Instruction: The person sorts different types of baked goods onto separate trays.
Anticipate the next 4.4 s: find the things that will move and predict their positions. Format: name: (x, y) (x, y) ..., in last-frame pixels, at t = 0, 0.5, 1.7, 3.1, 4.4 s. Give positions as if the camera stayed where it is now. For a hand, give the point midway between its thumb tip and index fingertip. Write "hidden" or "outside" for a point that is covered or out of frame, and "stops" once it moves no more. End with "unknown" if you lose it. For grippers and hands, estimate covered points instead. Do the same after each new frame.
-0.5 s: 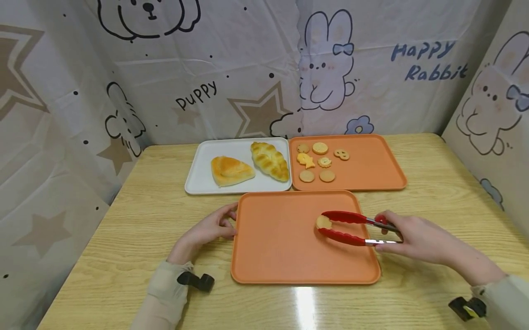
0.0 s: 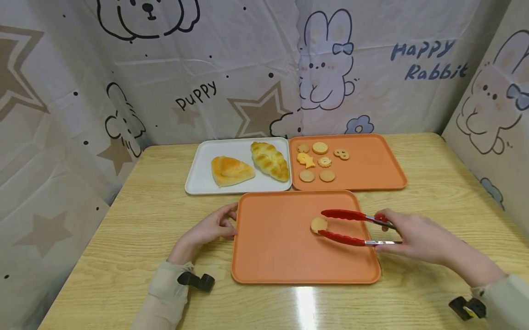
red kitchen tongs: (368, 229) (365, 228) (371, 218) (378, 178) (406, 208)
small ridged cookie: (318, 225) (325, 223) (333, 211) (346, 169) (345, 169)
right hand: (370, 234) (367, 231) (376, 221) (381, 183) (410, 215)

